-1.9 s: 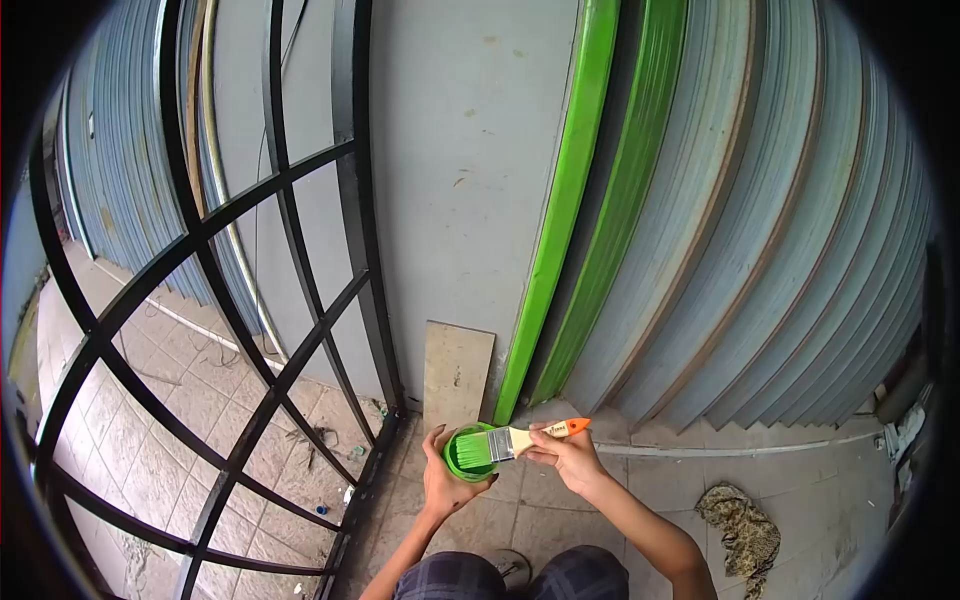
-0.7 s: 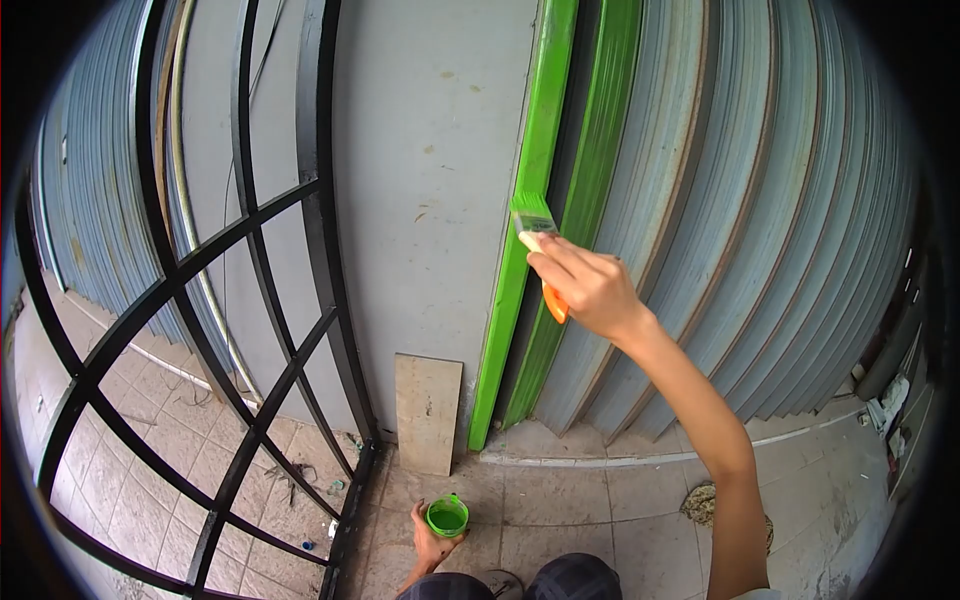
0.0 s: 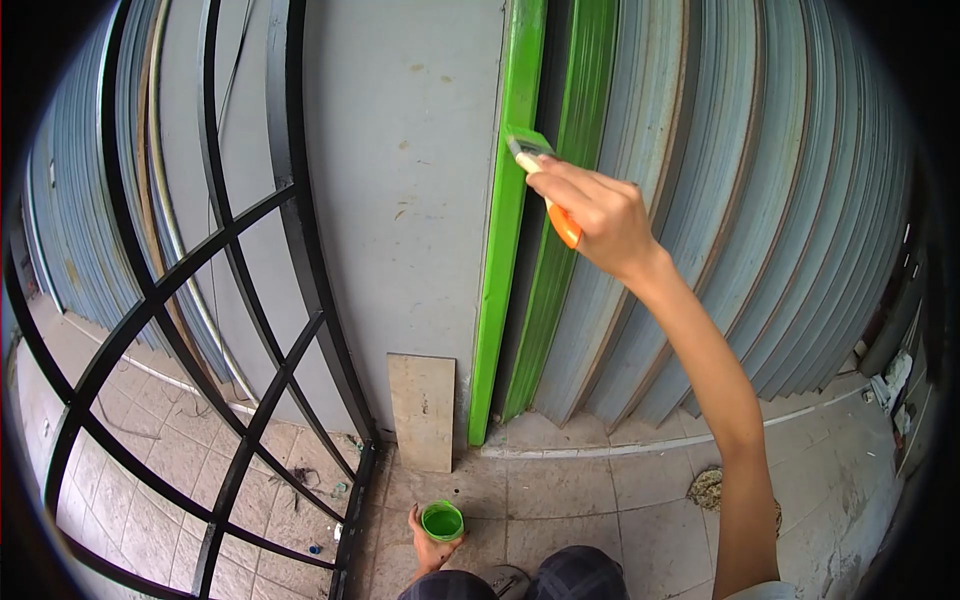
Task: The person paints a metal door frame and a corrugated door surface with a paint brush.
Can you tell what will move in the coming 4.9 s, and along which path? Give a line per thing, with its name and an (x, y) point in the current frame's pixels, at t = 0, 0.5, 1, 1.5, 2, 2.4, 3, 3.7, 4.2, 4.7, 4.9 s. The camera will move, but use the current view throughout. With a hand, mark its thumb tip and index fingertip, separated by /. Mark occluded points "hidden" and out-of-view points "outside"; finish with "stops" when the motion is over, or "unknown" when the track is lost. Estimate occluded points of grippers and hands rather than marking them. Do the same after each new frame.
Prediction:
paint brush with orange-tipped handle: (537, 172) (527, 193) (514, 300) (536, 109) (554, 73) (520, 272) (515, 244) (496, 225) outside (527, 233) (574, 36)
plastic jar of green paint: (441, 523) (442, 521) (441, 522) (442, 523) (442, 522) (442, 524) (441, 523) (442, 508) (437, 430) (456, 441) (470, 442)
left hand: (466, 536)/(415, 506) (467, 535)/(418, 504) (467, 537)/(416, 506) (467, 538)/(415, 507) (467, 538)/(415, 506) (468, 539)/(414, 507) (467, 540)/(415, 509) (465, 520)/(431, 499) (470, 449)/(428, 408) (489, 464)/(453, 413) (506, 469)/(468, 414)
right hand: (550, 188)/(542, 179) (551, 201)/(535, 195) (522, 303)/(514, 302) (554, 124)/(540, 116) (579, 83)/(550, 72) (534, 278)/(533, 284) (519, 251)/(525, 247) (491, 255)/(508, 240) outside (551, 236)/(543, 242) (596, 46)/(566, 33)

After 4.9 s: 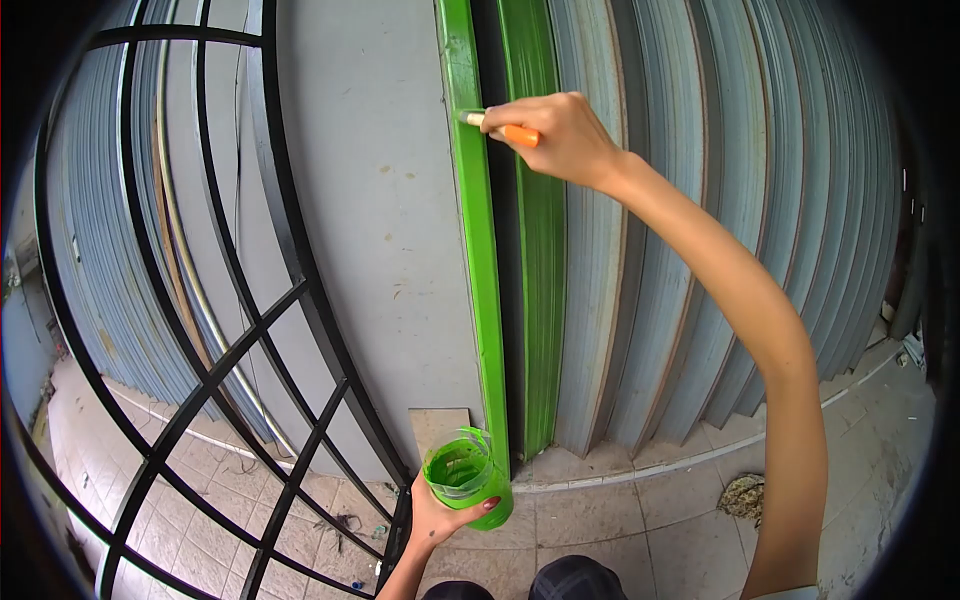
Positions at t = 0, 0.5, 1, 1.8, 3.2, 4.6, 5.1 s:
paint brush with orange-tipped handle: (492, 126) (514, 312) (524, 278) (532, 311) (484, 159) hidden hidden
plastic jar of green paint: (466, 478) (491, 507) (498, 509) (508, 511) (386, 181) hidden hidden
left hand: (495, 499)/(466, 455) (524, 535)/(491, 482) unknown
right hand: (514, 129)/(484, 126) (527, 314)/(521, 319) (537, 282)/(530, 287) (547, 306)/(538, 313) (491, 169)/(497, 165) unknown

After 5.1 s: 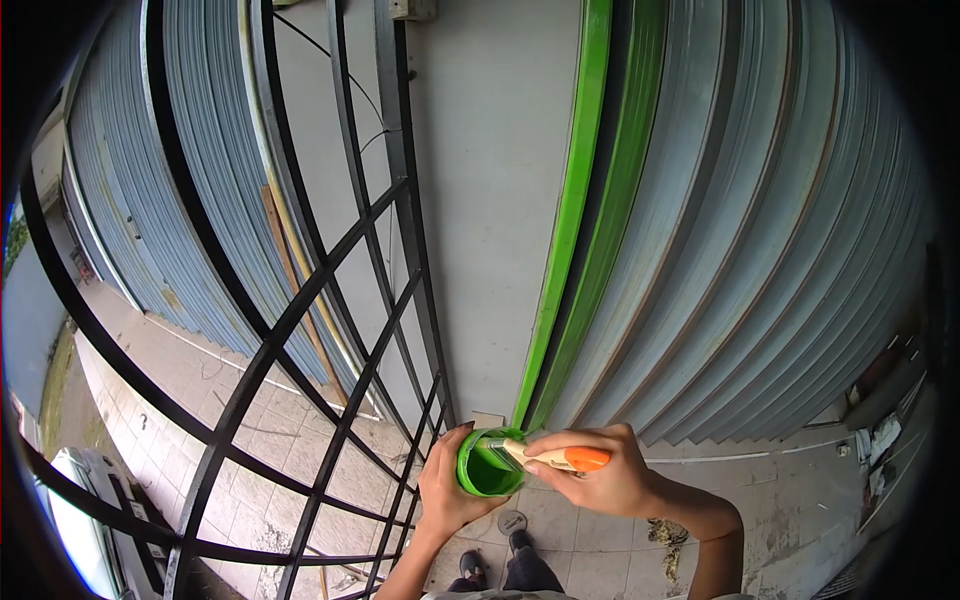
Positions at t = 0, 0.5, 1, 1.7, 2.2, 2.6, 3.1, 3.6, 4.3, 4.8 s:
paint brush with orange-tipped handle: (534, 453) (557, 458) (532, 494) (543, 377) (552, 347) (554, 348) (537, 389) (552, 335) (544, 343) (562, 317)
plastic jar of green paint: (490, 463) (503, 465) (500, 465) (485, 448) (474, 463) (473, 472) (474, 480) (478, 479) (472, 479) (470, 482)
left hand: (507, 485)/(469, 430) (529, 487)/(488, 436) (524, 493)/(485, 440) (506, 467)/(480, 439) (493, 480)/(469, 452) (492, 485)/(467, 457) (493, 497)/(468, 469) (495, 498)/(472, 469) (491, 497)/(468, 469) (490, 500)/(464, 470)
right hand: (530, 468)/(530, 449) (576, 453)/(575, 446) (542, 518)/(537, 515) (544, 387)/(545, 392) (551, 359)/(550, 363) (553, 359)/(552, 362) (537, 396)/(537, 398) (551, 347)/(552, 353) (539, 353)/(540, 354) (555, 329)/(556, 332)

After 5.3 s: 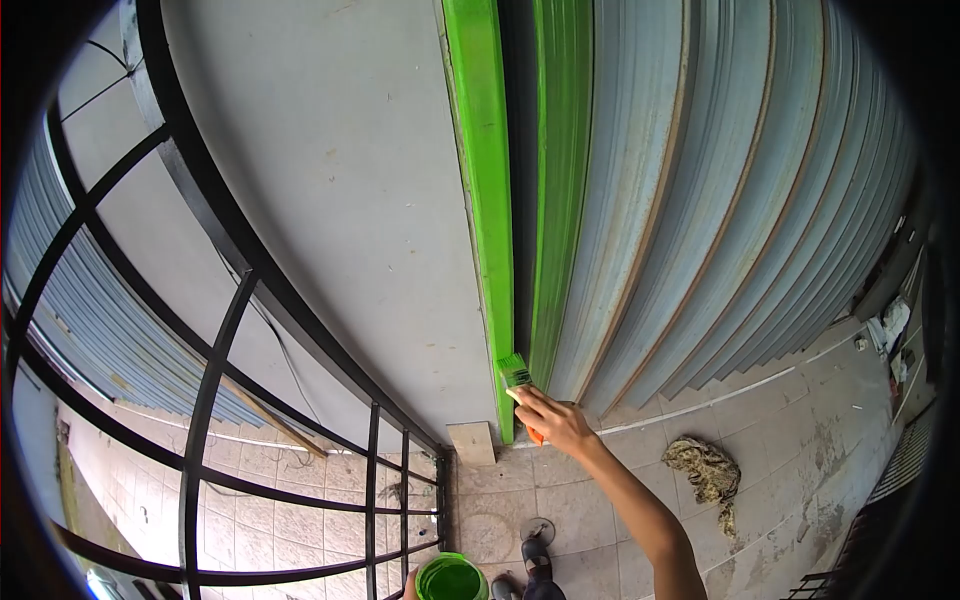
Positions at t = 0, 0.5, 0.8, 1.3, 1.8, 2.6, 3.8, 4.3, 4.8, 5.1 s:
paint brush with orange-tipped handle: (522, 396) (527, 356) (517, 320) (491, 335) (480, 325) (485, 322) (500, 275) (515, 364) (499, 9) (516, 194)
right hand: (526, 409)/(524, 411) (538, 373)/(540, 379) (519, 340)/(524, 340) (486, 355)/(485, 353) (475, 346)/(476, 345) (482, 347)/(483, 344) (506, 296)/(504, 299) (518, 378)/(520, 382) (527, 44)/(518, 34) (533, 217)/(532, 226)

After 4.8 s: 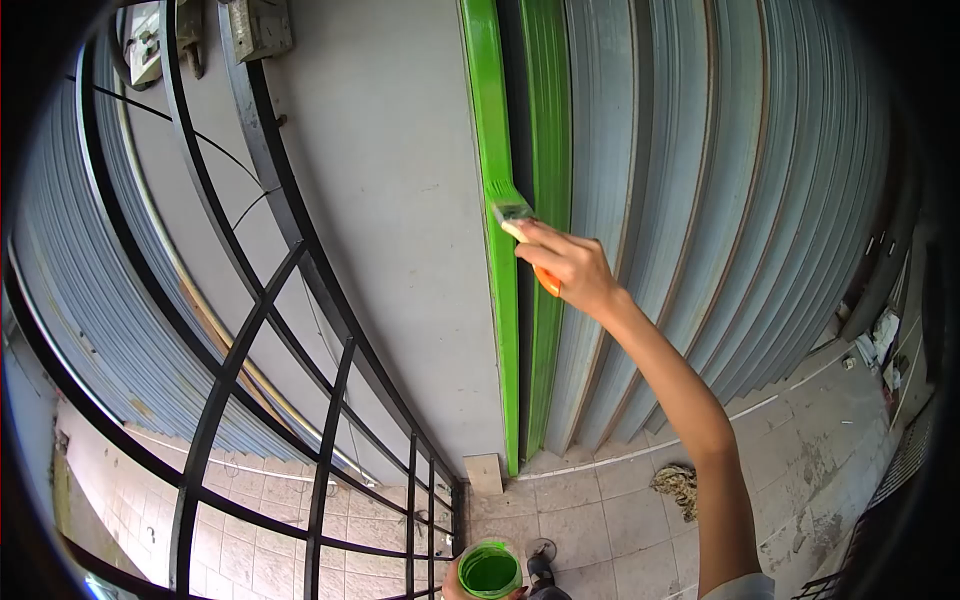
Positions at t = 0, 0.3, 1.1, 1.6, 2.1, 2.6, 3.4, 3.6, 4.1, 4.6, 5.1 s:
paint brush with orange-tipped handle: (519, 229) (523, 312) (514, 296) (560, 479) (601, 512) (636, 540) (694, 550) (707, 520) (738, 400) (700, 502) (613, 513)
plastic jar of green paint: hidden hidden (471, 587) outside outside outside (522, 591) (534, 566) (564, 501) (558, 505) (560, 508)
right hand: (531, 249)/(527, 249) (531, 324)/(531, 329) (520, 308)/(521, 312) (561, 488)/(555, 484) outside (634, 536)/(637, 535) (688, 546)/(692, 545) (677, 559)/(682, 558) (771, 401)/(763, 391) (699, 520)/(708, 486) (619, 533)/(607, 507)

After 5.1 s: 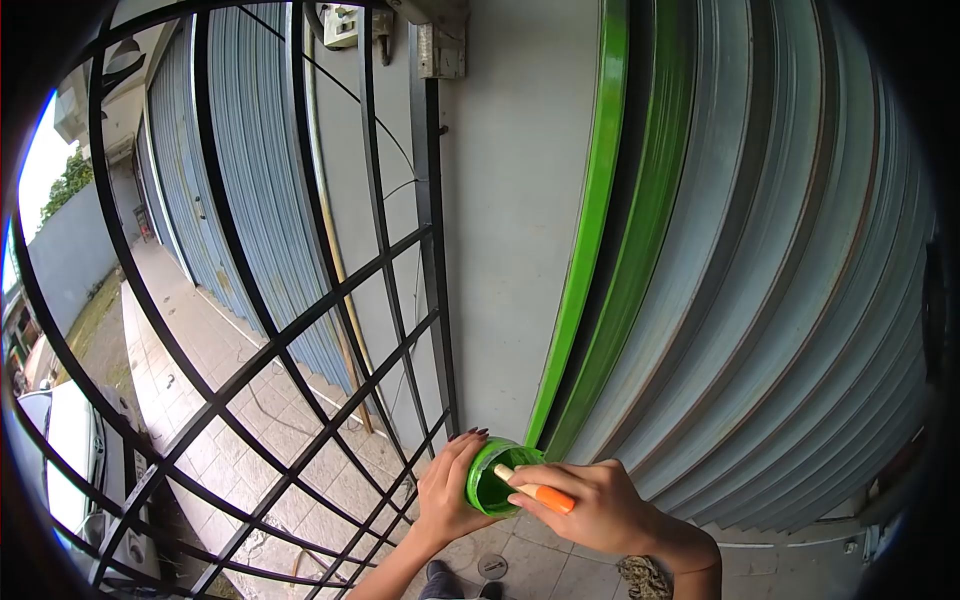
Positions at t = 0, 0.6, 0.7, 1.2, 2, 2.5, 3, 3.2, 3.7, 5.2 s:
paint brush with orange-tipped handle: (521, 481) (581, 517) (629, 498) (733, 525) (704, 512) (746, 470) (587, 480) (510, 482) (451, 473) (551, 479)
plastic jar of green paint: (502, 478) (510, 507) (517, 512) hidden hidden hidden (491, 436) (477, 440) (464, 460) (501, 480)
left hand: (517, 494)/(483, 440) (539, 536)/(502, 479) (540, 541)/(508, 488) unknown
right hand: (518, 500)/(518, 471) (593, 530)/(594, 513) (657, 507)/(656, 497) (738, 536)/(736, 523) (708, 528)/(703, 519) (748, 497)/(745, 480) (600, 521)/(622, 491) (529, 514)/(521, 485) (476, 482)/(464, 474) (573, 473)/(564, 467)

